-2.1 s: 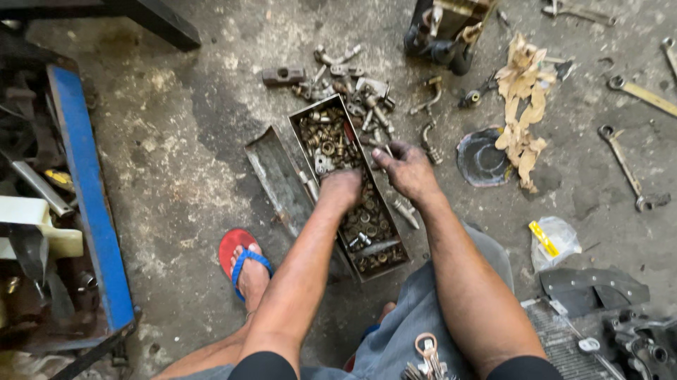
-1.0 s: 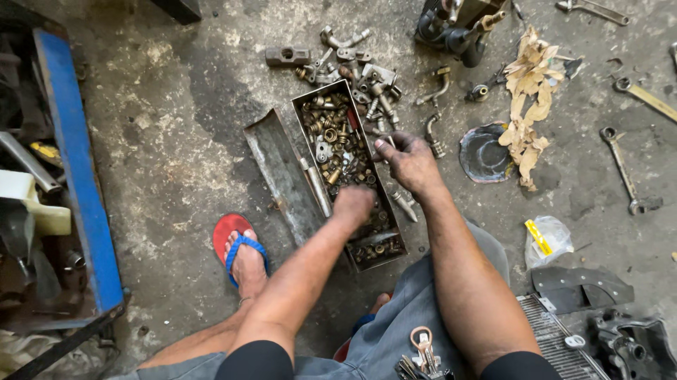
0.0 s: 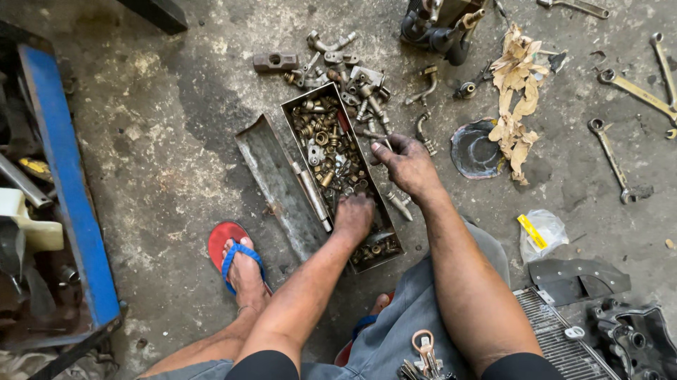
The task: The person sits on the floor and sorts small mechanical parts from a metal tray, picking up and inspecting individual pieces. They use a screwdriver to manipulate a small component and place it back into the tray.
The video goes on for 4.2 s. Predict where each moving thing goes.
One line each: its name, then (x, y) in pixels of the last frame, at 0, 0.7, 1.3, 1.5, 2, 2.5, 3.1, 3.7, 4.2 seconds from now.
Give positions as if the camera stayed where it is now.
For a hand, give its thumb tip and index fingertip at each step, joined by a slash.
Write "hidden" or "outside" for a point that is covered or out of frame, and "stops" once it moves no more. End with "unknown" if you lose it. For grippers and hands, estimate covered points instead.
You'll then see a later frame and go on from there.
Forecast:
thin metal tool: (388, 145) (380, 145) (376, 145) (379, 145) (378, 146) (380, 146) (379, 149) (374, 150) (370, 150)
left hand: (362, 212)/(363, 210) (374, 221)/(381, 208) (361, 199)/(358, 202) (362, 214)/(360, 215) (375, 221)/(379, 207) (351, 160)/(336, 148) (379, 218)/(370, 195) (356, 211)/(356, 195) (364, 218)/(360, 202)
right hand: (375, 146)/(382, 141) (367, 149)/(374, 141) (363, 149)/(375, 139) (366, 148)/(374, 139) (365, 151)/(377, 141) (367, 149)/(377, 140) (366, 152)/(374, 144) (361, 154)/(371, 145) (358, 155)/(371, 145)

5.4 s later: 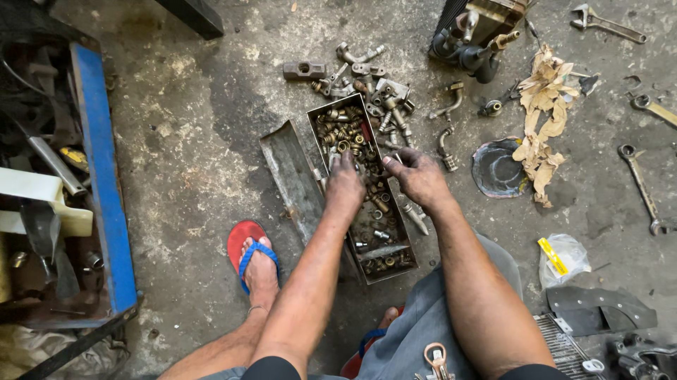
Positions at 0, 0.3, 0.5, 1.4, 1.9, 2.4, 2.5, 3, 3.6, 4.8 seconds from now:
thin metal tool: (399, 158) (396, 158) (396, 159) (396, 159) (398, 157) (402, 156) (402, 157) (398, 154) (397, 159) (471, 164)
left hand: (352, 178)/(351, 165) (372, 215)/(373, 216) (372, 218)/(374, 220) (375, 196)/(373, 200) (352, 186)/(349, 185) (356, 191)/(353, 180) (357, 189)/(354, 178) (367, 166)/(376, 166) (364, 178)/(355, 173) (395, 241)/(394, 241)
right hand: (384, 161)/(394, 153) (382, 161)/(396, 152) (383, 163)/(397, 153) (384, 162)/(393, 153) (384, 159)/(392, 153) (390, 159)/(395, 155) (389, 159)/(394, 155) (387, 158)/(392, 153) (385, 161)/(386, 158) (456, 169)/(451, 169)

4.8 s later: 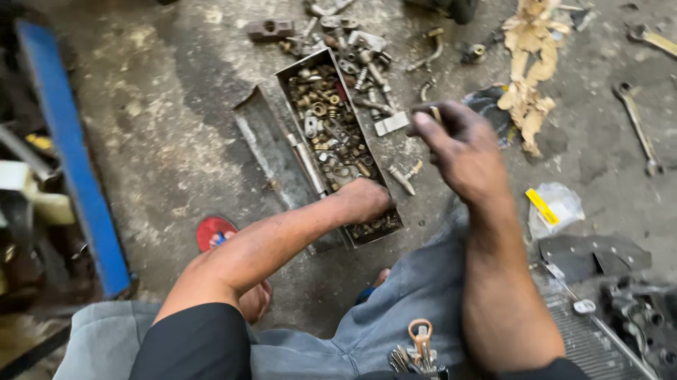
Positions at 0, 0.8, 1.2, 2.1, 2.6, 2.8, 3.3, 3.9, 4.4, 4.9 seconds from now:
thin metal tool: (436, 114) (531, 339) (482, 160) (446, 172) (443, 172) (443, 172) (443, 169) (448, 169) (442, 174) (446, 178)
left hand: (377, 207)/(376, 208) (383, 244)/(382, 242) (417, 200)/(410, 212) (371, 232)/(363, 229) (366, 237)/(367, 233) (370, 243)/(368, 241) (398, 218)/(409, 216) (388, 190)/(382, 190) (370, 235)/(370, 232) (392, 229)/(394, 226)
right hand: (420, 120)/(417, 122) (488, 306)/(505, 280) (461, 159)/(474, 161) (428, 178)/(436, 172) (424, 179)/(431, 172) (423, 178)/(431, 169) (425, 178)/(434, 170) (430, 176)/(439, 169) (426, 182)/(434, 172) (429, 184)/(437, 173)

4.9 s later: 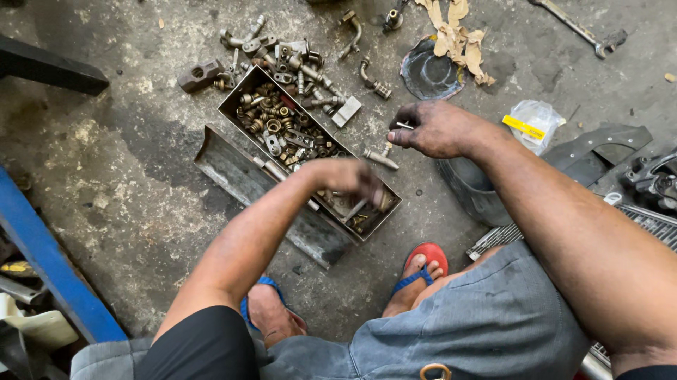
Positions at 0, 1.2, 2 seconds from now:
thin metal tool: (404, 126) (418, 117) (416, 87)
left hand: (380, 198)/(383, 197) (381, 188)/(369, 188) (380, 96)/(390, 79)
right hand: (391, 137)/(395, 127) (403, 128)/(407, 120) (399, 107)/(406, 95)

